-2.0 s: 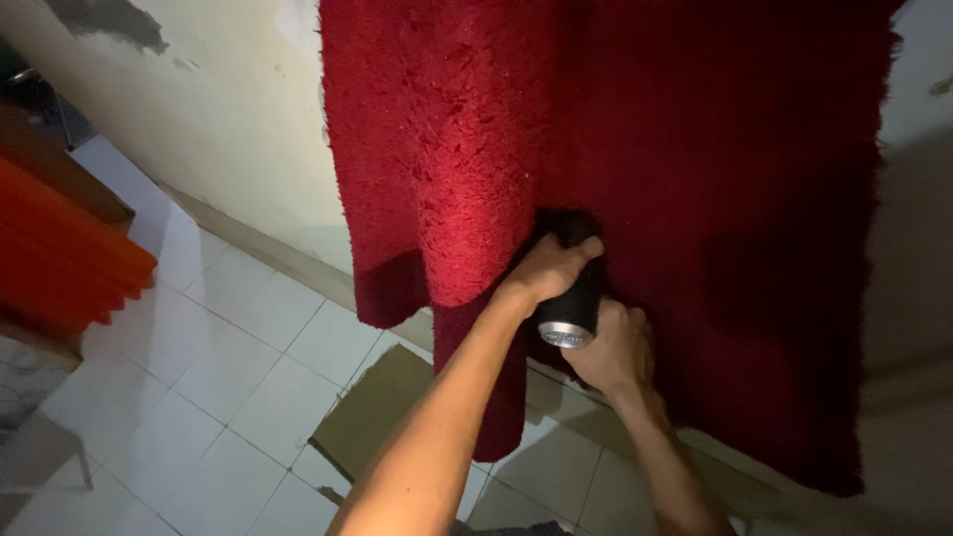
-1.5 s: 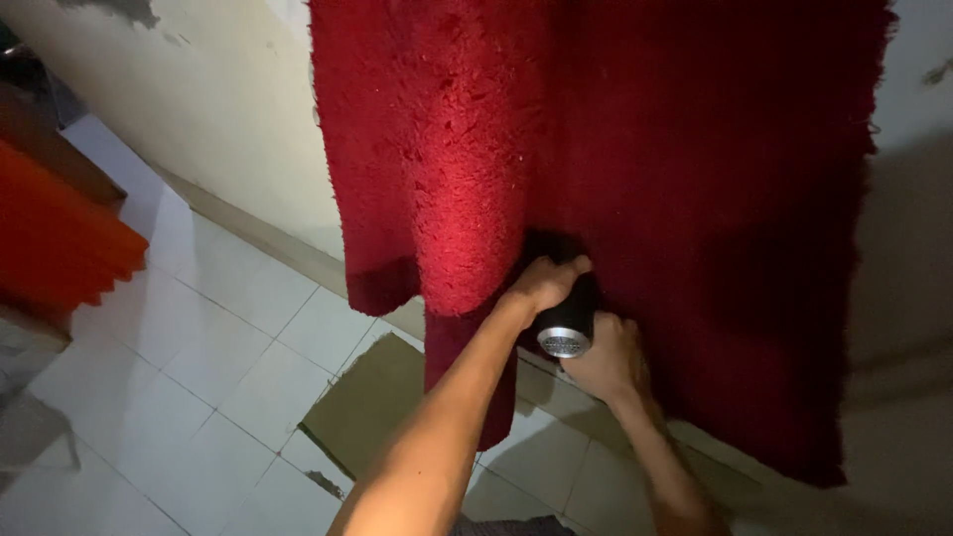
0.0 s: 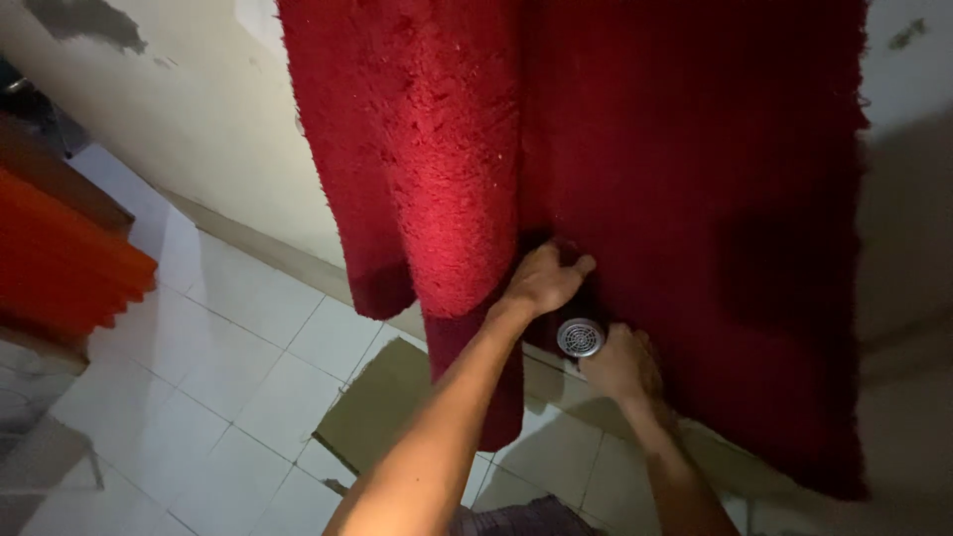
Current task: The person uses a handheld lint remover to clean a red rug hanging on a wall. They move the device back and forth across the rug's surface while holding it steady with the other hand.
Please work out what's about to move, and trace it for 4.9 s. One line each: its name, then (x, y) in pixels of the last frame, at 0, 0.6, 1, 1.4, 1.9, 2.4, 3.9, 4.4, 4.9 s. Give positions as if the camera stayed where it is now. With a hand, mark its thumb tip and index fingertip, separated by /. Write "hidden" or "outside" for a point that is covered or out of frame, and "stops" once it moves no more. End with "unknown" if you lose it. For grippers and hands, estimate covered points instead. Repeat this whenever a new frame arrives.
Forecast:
black and silver handheld lint remover: (576, 322) (579, 337) (581, 346) (589, 352) (607, 359) (645, 244) outside outside outside
red shaggy rug: (593, 186) (589, 195) (585, 197) (589, 192) (588, 190) (599, 168) (604, 167) (609, 158) (609, 159)
left hand: (593, 261)/(568, 246) (581, 257)/(583, 257) (576, 259)/(582, 256) (596, 276)/(577, 250) (589, 276)/(549, 236) (564, 179)/(540, 185) outside outside outside
right hand: (573, 349)/(591, 351) (584, 372)/(604, 364) (585, 379)/(606, 378) (594, 392)/(621, 371) (613, 390)/(636, 388) (624, 287)/(663, 291) outside outside (526, 30)/(565, 43)

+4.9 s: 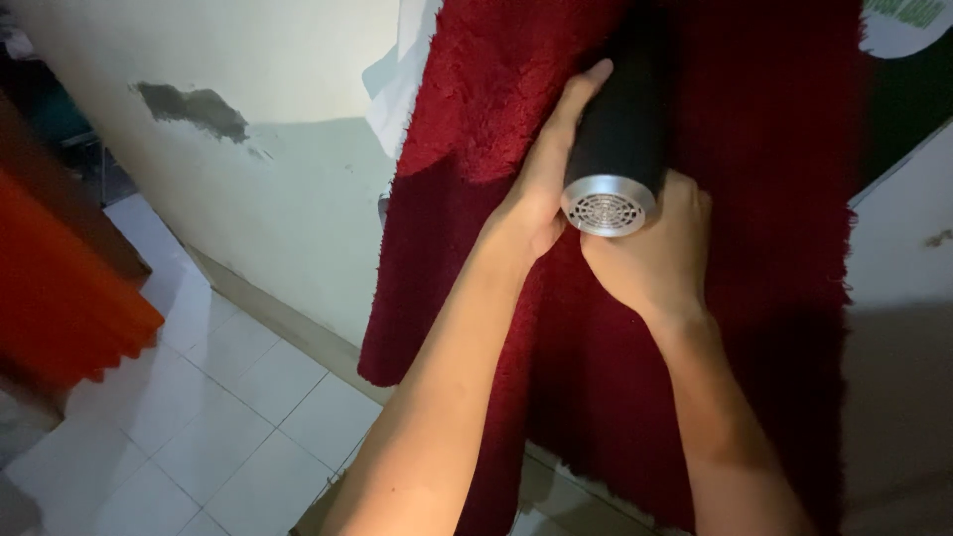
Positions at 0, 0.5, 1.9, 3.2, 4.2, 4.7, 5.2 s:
black and silver handheld lint remover: (619, 141) (606, 178) (718, 46) outside (758, 56) (705, 169) (659, 231)
red shaggy rug: (625, 283) (616, 284) (641, 194) (625, 166) (698, 145) (703, 175) (697, 189)
left hand: (591, 75)/(602, 66) (592, 111)/(605, 122) outside (612, 70)/(596, 63) (635, 19)/outside (628, 43)/outside (622, 62)/outside
right hand: (572, 195)/(598, 205) (565, 230)/(595, 239) (630, 116)/(636, 128) (623, 68)/(638, 97) (653, 108)/(664, 149) (621, 205)/(642, 223) (602, 264)/(644, 247)

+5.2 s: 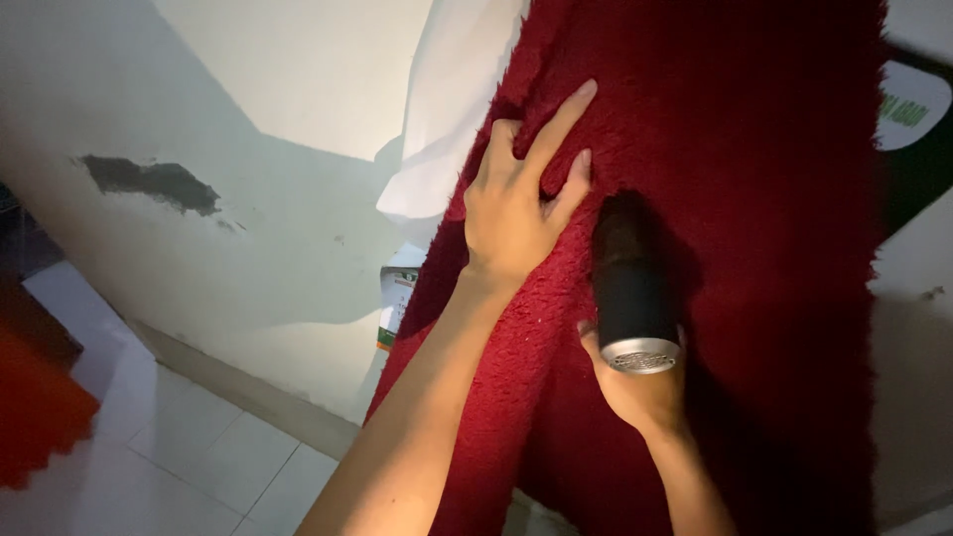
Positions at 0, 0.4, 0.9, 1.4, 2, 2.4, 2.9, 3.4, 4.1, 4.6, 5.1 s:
black and silver handheld lint remover: (630, 292) (615, 315) (620, 327) (622, 343) (621, 368) (614, 378) (610, 387) (610, 397) (606, 423) (606, 434) (604, 443)
red shaggy rug: (663, 275) (656, 286) (663, 303) (674, 300) (666, 308) (659, 317) (665, 329) (654, 323) stops
left hand: (588, 159)/(586, 94) (589, 170)/(585, 108) (577, 211)/(569, 159) (566, 244)/(544, 198) (563, 267)/(537, 226) (560, 274)/(499, 240) (567, 281)/(526, 269) (563, 320)/(512, 300) (558, 332)/(498, 305) (556, 343)/(501, 314) (567, 363)/(505, 340)
right hand: (579, 324)/(618, 305) (577, 357)/(626, 347) (582, 369)/(654, 348) (582, 380)/(607, 339) (599, 407)/(648, 378) (607, 430)/(650, 396) (614, 439)/(636, 416) (612, 442)/(625, 428) (612, 471)/(630, 456) (610, 473)/(635, 461) (607, 483)/(622, 483)

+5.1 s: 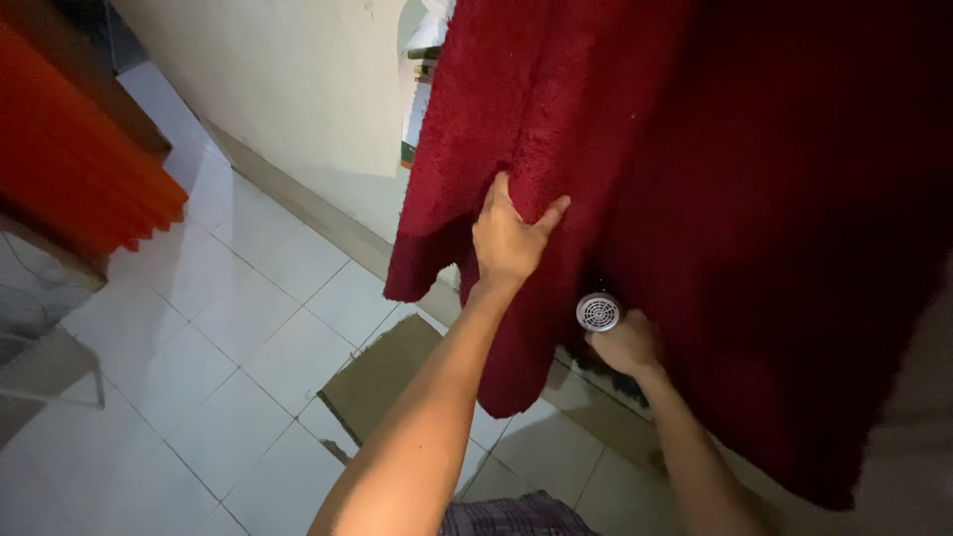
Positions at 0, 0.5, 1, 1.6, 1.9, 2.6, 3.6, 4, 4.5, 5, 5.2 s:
black and silver handheld lint remover: (597, 302) (595, 304) (586, 323) (578, 324) (579, 325) (589, 336) (570, 351) (578, 376) (571, 369) (587, 378) (577, 373)
red shaggy rug: (673, 171) (684, 173) (668, 175) (664, 181) (664, 181) (663, 183) (657, 181) (654, 178) (650, 180) (639, 184) (643, 185)
left hand: (564, 202)/(501, 170) (551, 229)/(503, 199) (503, 226)/(474, 190) (521, 237)/(487, 195) (523, 239)/(487, 200) (515, 244)/(485, 205) (514, 247)/(481, 216) (511, 252)/(483, 223) (513, 258)/(479, 228) (503, 264)/(471, 236) (504, 259)/(473, 236)
right hand: (590, 338)/(607, 342) (597, 341)/(610, 351) (592, 355)/(603, 355) (590, 353)/(597, 362) (589, 358)/(598, 366) (603, 364)/(612, 364) (576, 376)/(598, 368) (600, 403)/(613, 377) (577, 401)/(599, 399) (614, 393)/(623, 393) (576, 401)/(596, 403)

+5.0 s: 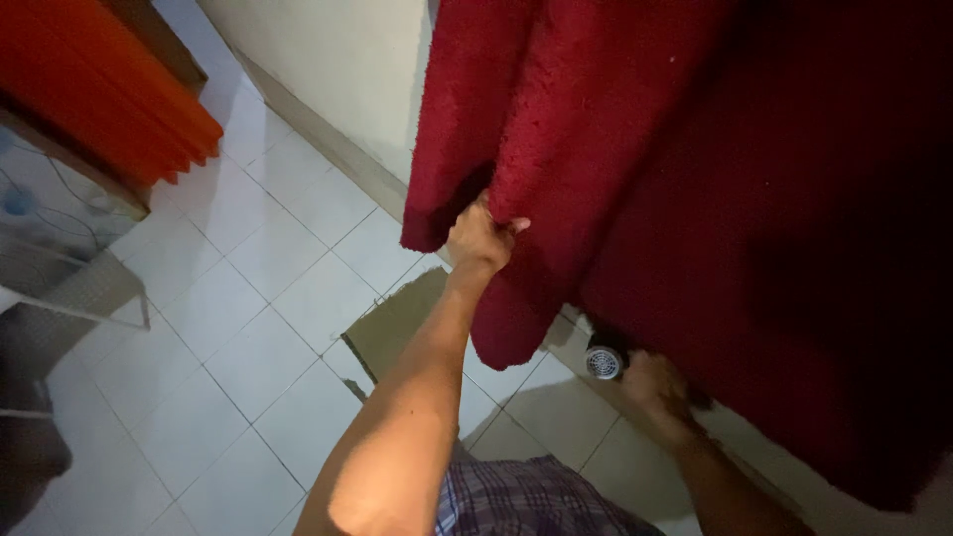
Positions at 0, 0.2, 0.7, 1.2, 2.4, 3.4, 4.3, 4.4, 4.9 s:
black and silver handheld lint remover: (603, 351) (595, 344) (629, 308) (834, 187) hidden hidden hidden hidden hidden
red shaggy rug: (685, 149) (690, 149) (750, 128) outside hidden hidden outside outside outside
left hand: (530, 225)/(499, 194) (531, 220)/(501, 194) (572, 172)/(520, 118) outside unknown
right hand: (630, 369)/(639, 370) (591, 371)/(611, 376) (629, 346)/(643, 347) (732, 196)/(779, 181) unknown

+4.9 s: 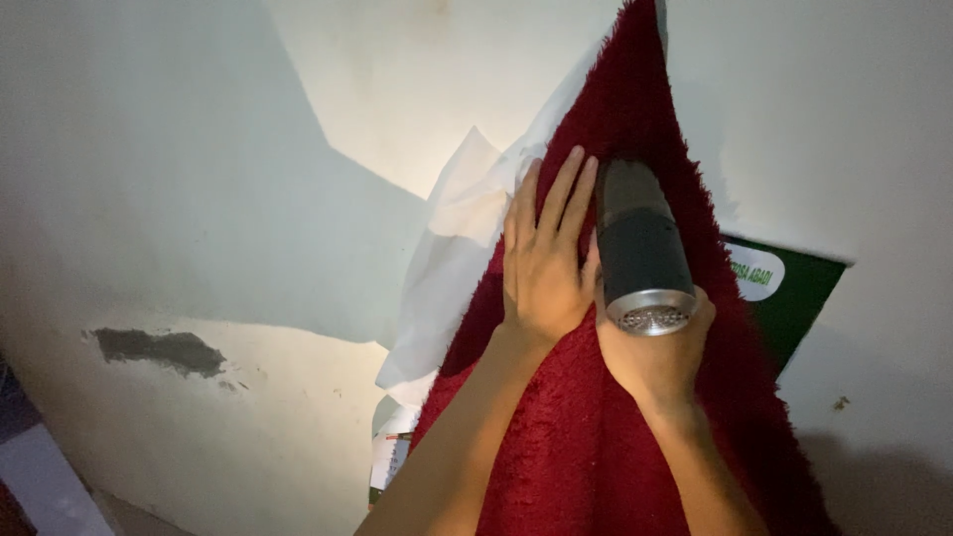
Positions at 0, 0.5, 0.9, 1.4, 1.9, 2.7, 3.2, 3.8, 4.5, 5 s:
black and silver handheld lint remover: (640, 249) (640, 299) (649, 319) (640, 313) (632, 309) (622, 319) (646, 321) (611, 369) (600, 376) (616, 395)
left hand: (597, 225)/(588, 155) (628, 272)/(607, 186) (584, 284)/(610, 217) (569, 272)/(588, 227) (604, 308)/(593, 220) (570, 310)/(582, 222) (566, 318)/(570, 232) (558, 311)/(566, 239) (555, 315)/(567, 254) (544, 308)/(575, 265)
right hand: (602, 300)/(682, 281) (593, 334)/(624, 345) (608, 352)/(664, 334) (604, 351)/(658, 327) (597, 340)/(629, 353) (591, 349)/(653, 339) (597, 344)/(627, 333) (577, 405)/(632, 380) (570, 406)/(596, 403) (578, 417)/(593, 409)

